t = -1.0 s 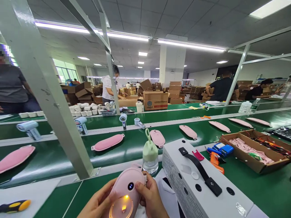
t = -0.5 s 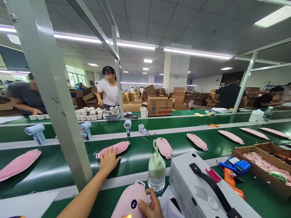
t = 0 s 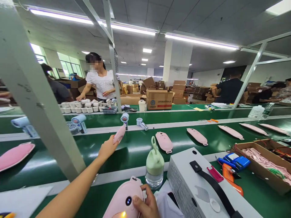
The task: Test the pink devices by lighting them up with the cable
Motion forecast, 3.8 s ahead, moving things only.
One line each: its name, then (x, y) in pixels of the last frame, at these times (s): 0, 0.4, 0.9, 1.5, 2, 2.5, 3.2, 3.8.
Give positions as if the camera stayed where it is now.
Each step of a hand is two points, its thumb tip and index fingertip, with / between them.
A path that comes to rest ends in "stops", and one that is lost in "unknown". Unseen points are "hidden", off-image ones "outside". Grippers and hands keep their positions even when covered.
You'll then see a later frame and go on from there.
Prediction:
pink oval device: (125, 203) (121, 214) (114, 165) (128, 152) (128, 152) (128, 152) (128, 152) hidden
pink oval device: (119, 134) (81, 188) outside hidden outside hidden hidden (105, 195)
white charging cable: hidden hidden (133, 183) outside outside outside hidden hidden
left hand: (119, 141)/(117, 138) (82, 185)/(87, 178) unknown
right hand: (137, 195)/(138, 194) (132, 193)/(138, 193) (124, 145)/(124, 146) (87, 203)/(87, 209) outside outside unknown

